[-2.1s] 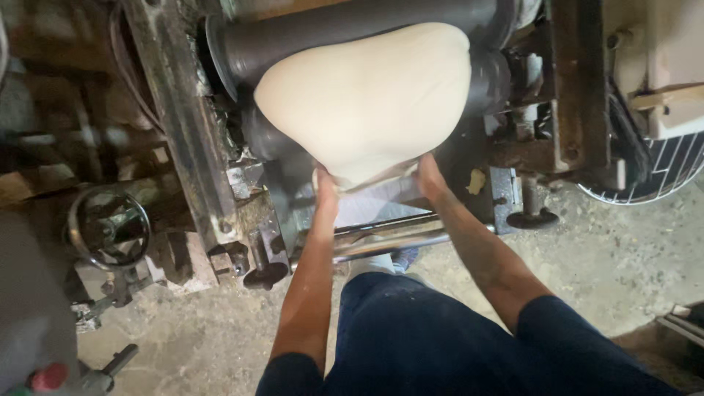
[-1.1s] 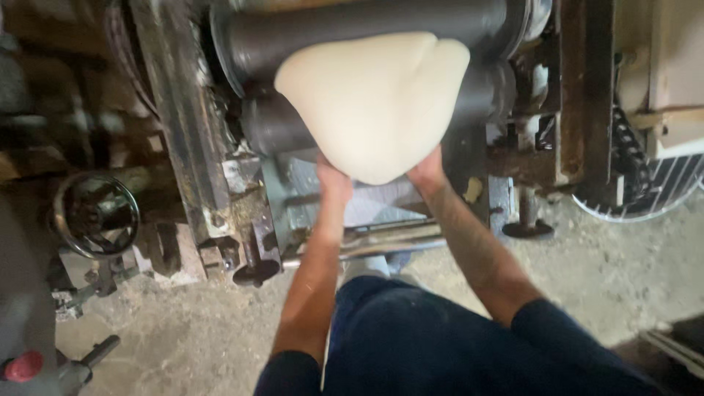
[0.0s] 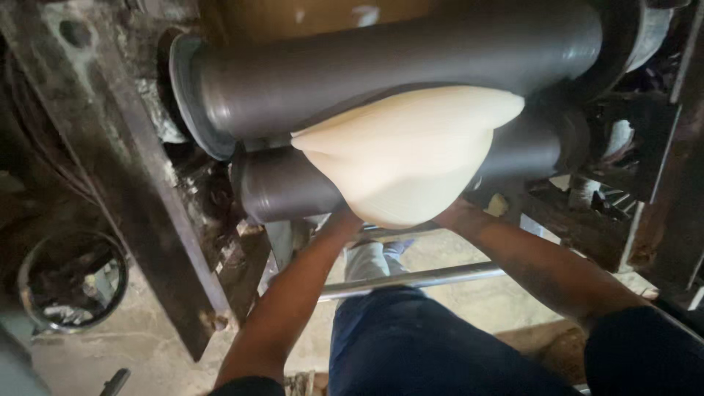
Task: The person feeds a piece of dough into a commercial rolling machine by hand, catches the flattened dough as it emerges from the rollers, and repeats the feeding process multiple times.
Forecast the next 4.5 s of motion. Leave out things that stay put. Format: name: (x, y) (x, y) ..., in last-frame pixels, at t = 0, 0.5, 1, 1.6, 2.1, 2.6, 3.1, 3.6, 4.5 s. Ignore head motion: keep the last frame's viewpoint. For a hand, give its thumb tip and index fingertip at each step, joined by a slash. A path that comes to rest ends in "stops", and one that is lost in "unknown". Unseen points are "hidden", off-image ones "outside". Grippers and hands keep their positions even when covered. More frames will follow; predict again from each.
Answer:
large piece of pale dough: (405, 150) (385, 116) (407, 201) (386, 130) (417, 103) (379, 112) (384, 144) (401, 132) (373, 60)
left hand: (386, 180)/(378, 158) (356, 191)/(337, 167) (440, 243)/(434, 212) (339, 104)/(346, 109) (365, 106)/(372, 99) (329, 152)/(326, 134) (348, 130)/(348, 117) (350, 126)/(352, 113) (317, 93)/(330, 80)
right hand: (409, 173)/(397, 160) (407, 262)/(406, 239) (419, 235)/(447, 194) (372, 109)/(391, 42) (432, 70)/(426, 58) (429, 122)/(423, 112) (412, 134)/(404, 125) (415, 126)/(406, 116) (406, 110)/(390, 85)

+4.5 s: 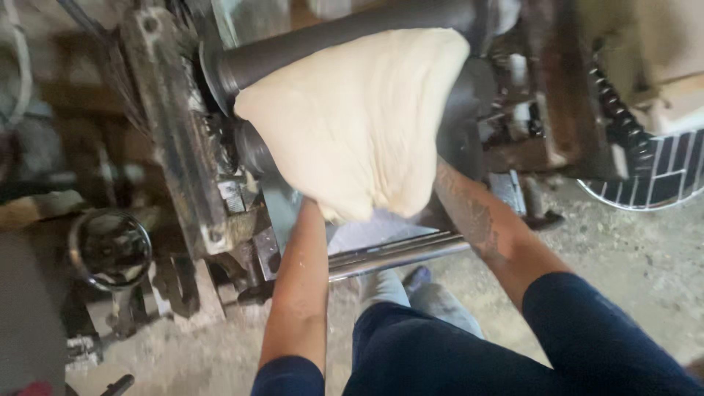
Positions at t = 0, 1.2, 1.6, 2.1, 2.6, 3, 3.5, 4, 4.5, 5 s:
large piece of pale dough: (357, 116) (357, 87) (364, 130) (352, 72) (367, 121) (369, 130) (349, 74) (363, 126) (379, 149) (371, 103)
left hand: (320, 143)/(329, 137) (350, 200)/(324, 192) (339, 174)/(340, 160) (326, 135)/(306, 115) (352, 189)/(327, 172) (332, 180)/(341, 168) (292, 142)/(294, 126) (356, 194)/(339, 180) (355, 210)/(346, 189) (325, 128)/(339, 123)
right hand: (381, 140)/(370, 129) (410, 195)/(427, 167) (413, 157)/(398, 145) (400, 130)/(412, 94) (405, 173)/(409, 154) (425, 140)/(404, 133) (447, 132)/(428, 117) (400, 179)/(405, 159) (422, 182)/(422, 164) (422, 94)/(399, 93)

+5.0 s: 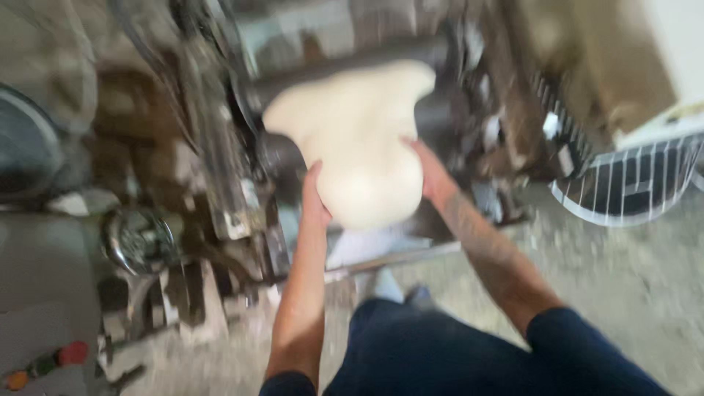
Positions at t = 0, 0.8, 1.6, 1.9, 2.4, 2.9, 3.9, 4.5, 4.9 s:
large piece of pale dough: (357, 137) (358, 143) (342, 108) (343, 100) (362, 152) (361, 106) (363, 143) (342, 91) (343, 106)
left hand: (316, 161)/(330, 156) (343, 233)/(319, 222) (292, 121)/(305, 120) (313, 199)/(303, 191) (355, 212)/(346, 196) (331, 142)/(342, 136) (357, 203)/(342, 193) (304, 110)/(310, 102) (340, 240)/(337, 239)
right hand: (402, 130)/(383, 129) (407, 216)/(411, 196) (393, 106)/(378, 100) (427, 193)/(421, 184) (394, 192)/(389, 177) (416, 106)/(391, 105) (387, 195)/(393, 173) (395, 95)/(384, 85) (428, 208)/(428, 205)

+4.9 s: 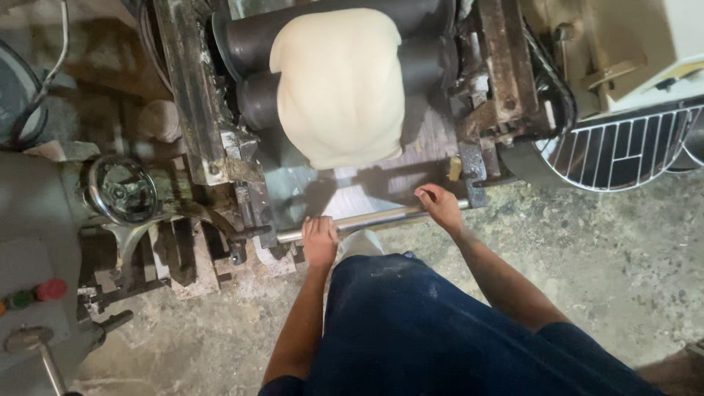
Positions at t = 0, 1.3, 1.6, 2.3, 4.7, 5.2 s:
large piece of pale dough: (339, 88) (327, 65) (347, 56) (387, 94) (302, 93) (351, 118)
left hand: (331, 220)/(329, 220) (283, 91)/(300, 82) (308, 179)/(312, 179) (353, 132)/(364, 130) (281, 177)/(278, 167) (311, 163)/(306, 158)
right hand: (420, 193)/(421, 191) (370, 59)/(363, 47) (418, 159)/(407, 157) (408, 122)/(403, 121) (401, 186)/(385, 155) (407, 149)/(401, 143)

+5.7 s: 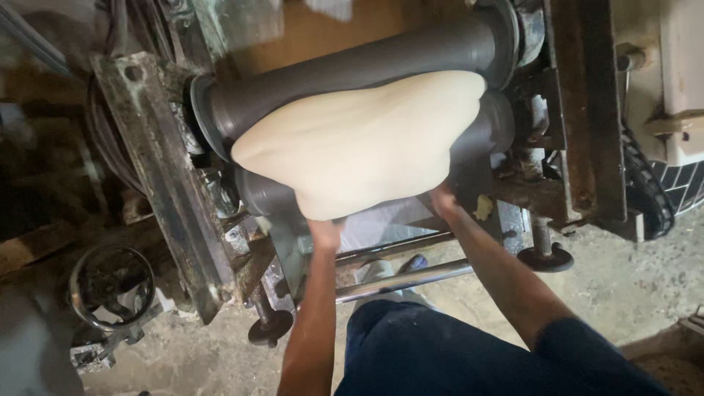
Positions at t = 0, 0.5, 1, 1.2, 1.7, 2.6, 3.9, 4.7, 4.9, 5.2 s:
large piece of pale dough: (365, 141) (364, 119) (339, 40) (335, 36) (372, 107) (356, 69) (359, 91) (372, 129) (365, 121) (349, 60)
left hand: (306, 208)/(311, 192) (319, 169)/(349, 153) (281, 139)/(283, 119) (308, 214)/(306, 208) (322, 149)/(337, 141) (322, 198)/(322, 193) (324, 224)/(315, 219) (335, 176)/(344, 162) (329, 172)/(344, 154) (309, 116)/(327, 98)
right hand: (427, 168)/(415, 156) (431, 142)/(404, 131) (474, 106)/(445, 93) (465, 180)/(454, 173) (423, 135)/(407, 126) (435, 183)/(429, 174) (377, 206)/(366, 185) (416, 159)/(407, 146) (405, 142)/(400, 123) (402, 90)/(388, 70)

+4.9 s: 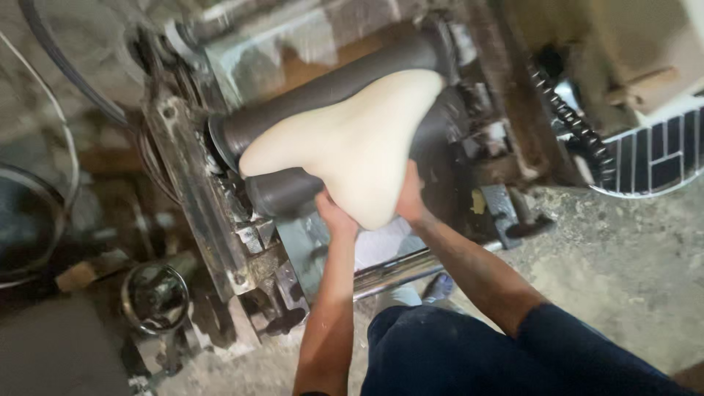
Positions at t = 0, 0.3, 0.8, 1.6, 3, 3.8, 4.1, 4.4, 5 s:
large piece of pale dough: (352, 143) (327, 92) (345, 140) (360, 135) (367, 138) (333, 85) (321, 71) (336, 97) (338, 105)
left hand: (324, 191)/(336, 174) (296, 138)/(311, 123) (309, 226)/(318, 218) (322, 174)/(345, 163) (311, 211)/(317, 203) (275, 148)/(283, 128) (324, 215)/(324, 204) (334, 196)/(317, 189) (271, 160)/(262, 155)
right hand: (386, 155)/(381, 141) (372, 110)/(360, 95) (434, 176)/(427, 171) (408, 158)/(401, 145) (433, 182)/(424, 170) (406, 115)/(393, 102) (394, 187)/(387, 182) (311, 128)/(328, 154) (277, 72)/(290, 76)

